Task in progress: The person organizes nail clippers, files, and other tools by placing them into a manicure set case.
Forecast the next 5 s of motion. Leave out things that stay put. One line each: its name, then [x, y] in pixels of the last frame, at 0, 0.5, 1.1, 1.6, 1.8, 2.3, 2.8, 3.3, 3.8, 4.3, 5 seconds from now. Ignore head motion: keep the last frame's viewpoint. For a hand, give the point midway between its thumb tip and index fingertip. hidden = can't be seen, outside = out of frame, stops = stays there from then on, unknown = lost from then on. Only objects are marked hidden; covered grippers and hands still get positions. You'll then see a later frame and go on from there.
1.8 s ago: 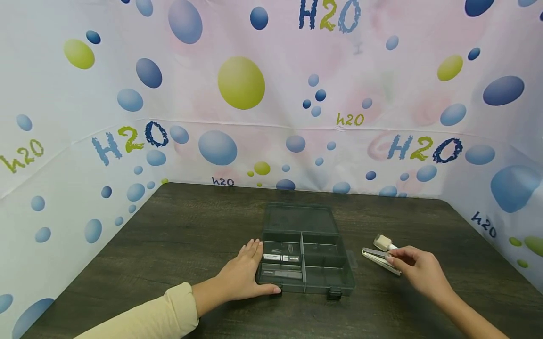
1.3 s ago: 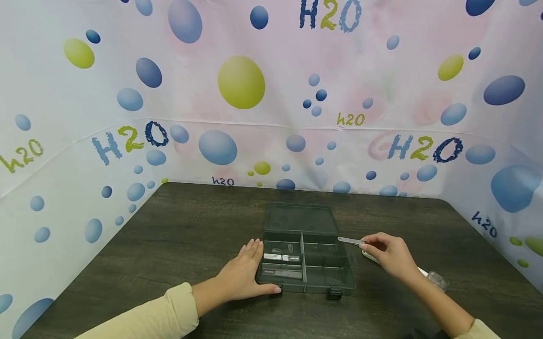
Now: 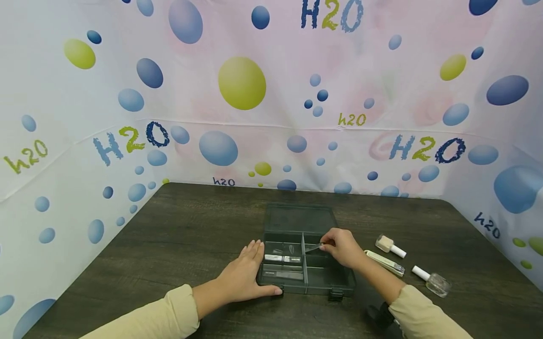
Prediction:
cream-colored nail clipper: [384, 263] [384, 263] [384, 263] [384, 263] [384, 263] [384, 263] [381, 264] [381, 265] [378, 267] [373, 259] [352, 246]
right hand: [320, 248] [323, 253] [328, 241] [357, 238] [365, 242] [383, 261] [392, 270] [392, 274] [391, 275] [386, 268] [362, 253]

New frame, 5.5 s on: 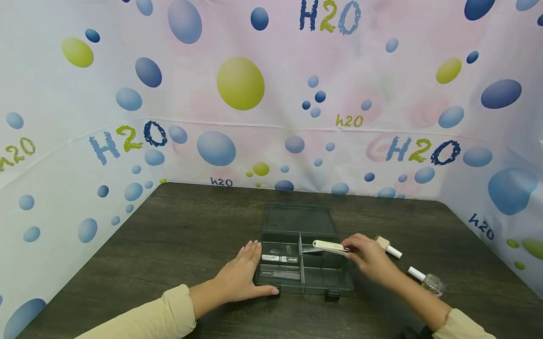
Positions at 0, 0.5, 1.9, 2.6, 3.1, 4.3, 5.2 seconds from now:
cream-colored nail clipper: [332, 247] [321, 251] [321, 259] stops
clear nail polish bottle with white cap: [428, 281] [428, 281] [428, 281] [428, 281] [428, 281] [426, 280] [402, 275]
right hand: [342, 253] [331, 253] [343, 241] [398, 251] [428, 272] [434, 286] [410, 279]

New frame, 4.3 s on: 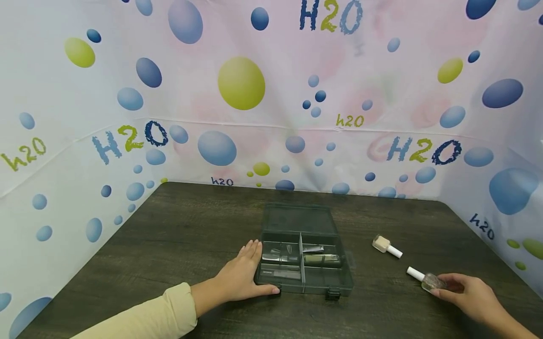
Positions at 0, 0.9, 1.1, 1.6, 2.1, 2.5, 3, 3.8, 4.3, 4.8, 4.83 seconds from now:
clear nail polish bottle with white cap: [426, 280] [402, 275] [395, 274] [378, 264] [350, 261] [331, 263] [325, 272] stops
right hand: [434, 286] [410, 278] [404, 277] [385, 269] [355, 263] [335, 266] [329, 273] [336, 278] [344, 251] [373, 238] [374, 238]

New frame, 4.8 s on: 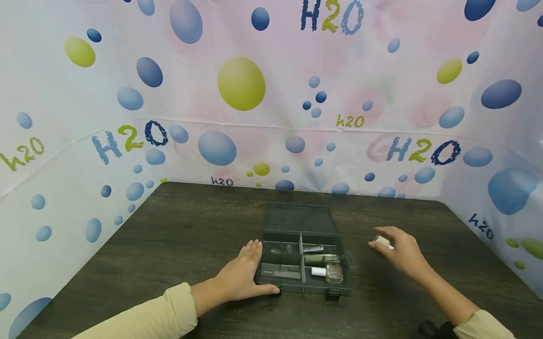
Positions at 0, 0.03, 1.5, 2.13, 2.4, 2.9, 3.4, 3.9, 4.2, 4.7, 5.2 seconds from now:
beige nail polish bottle with white cap: [384, 243] [384, 243] [386, 246] [387, 247] [387, 248] [390, 251] [386, 254] [376, 255] [371, 253] [352, 260] [332, 265]
right hand: [373, 238] [374, 238] [394, 251] [396, 256] [397, 256] [399, 258] [396, 258] [386, 259] [380, 258] [360, 263] [339, 267]

